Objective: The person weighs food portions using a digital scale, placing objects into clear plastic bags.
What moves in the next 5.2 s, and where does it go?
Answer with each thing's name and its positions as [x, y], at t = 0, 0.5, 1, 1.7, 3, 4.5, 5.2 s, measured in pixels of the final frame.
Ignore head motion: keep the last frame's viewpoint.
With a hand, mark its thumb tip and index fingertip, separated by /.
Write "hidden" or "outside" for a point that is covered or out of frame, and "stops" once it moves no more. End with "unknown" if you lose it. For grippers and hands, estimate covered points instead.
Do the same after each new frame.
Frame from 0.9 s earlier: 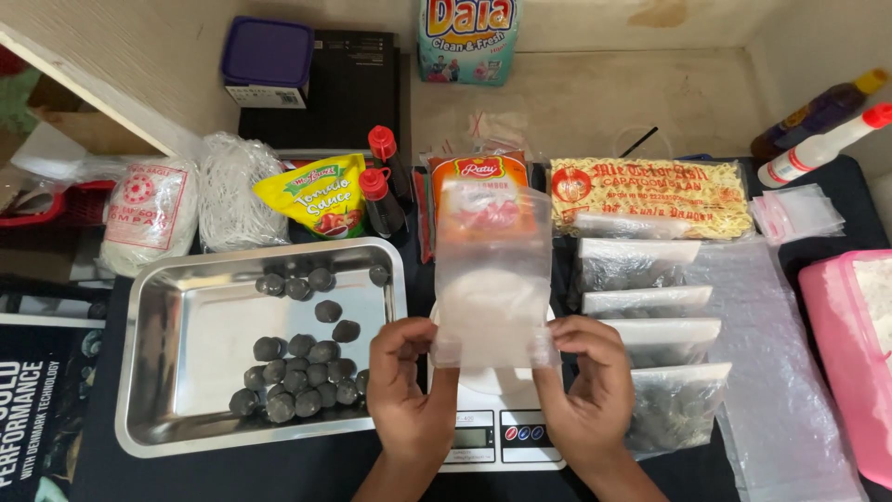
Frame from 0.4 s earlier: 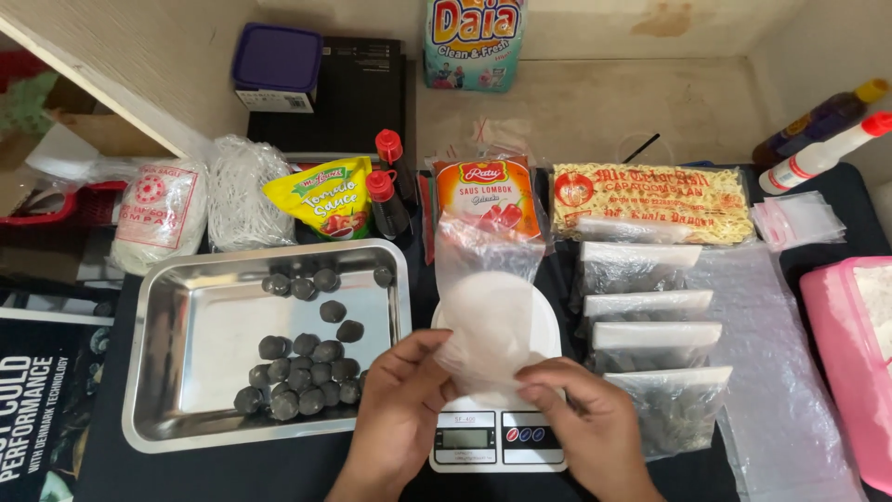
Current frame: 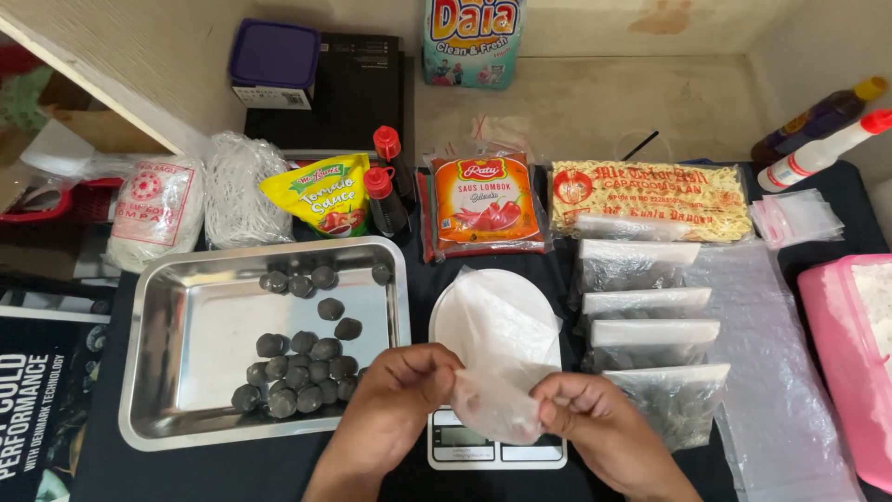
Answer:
clear plastic bag: [502, 360] [500, 346] [501, 323] [509, 319] [500, 312] [494, 279] [504, 286]
left hand: [454, 372]/[460, 386] [446, 380]/[453, 407] [497, 404]/[461, 394] [464, 382]/[477, 354] [452, 355]/[474, 320] [453, 340]/[457, 293] [451, 368]/[450, 286]
right hand: [544, 403]/[537, 411] [546, 404]/[546, 426] [555, 403]/[550, 374] [551, 359]/[568, 361] [559, 335]/[571, 353] [538, 316]/[560, 273] [547, 318]/[593, 276]

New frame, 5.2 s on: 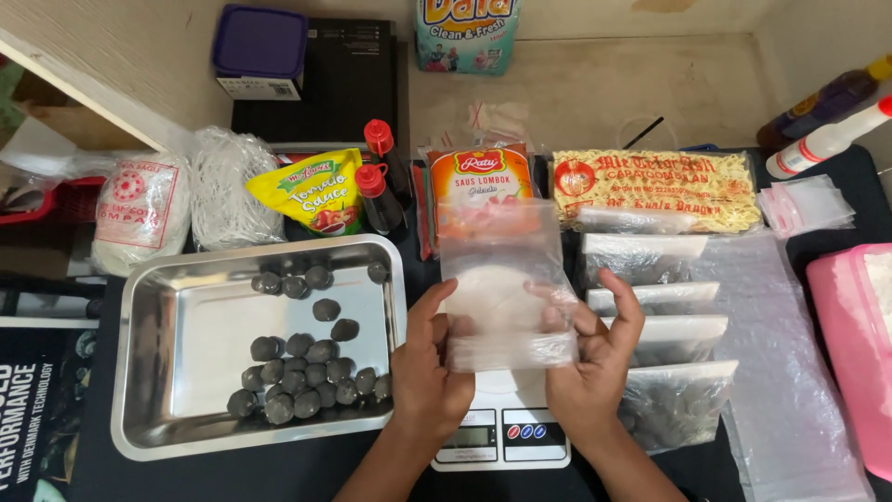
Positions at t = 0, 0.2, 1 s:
clear plastic bag: [505, 286] [508, 283] [512, 265]
left hand: [451, 371]/[449, 286] [477, 362]/[459, 296] [452, 321]/[439, 310]
right hand: [550, 320]/[598, 275] [544, 324]/[596, 275] [558, 324]/[564, 308]

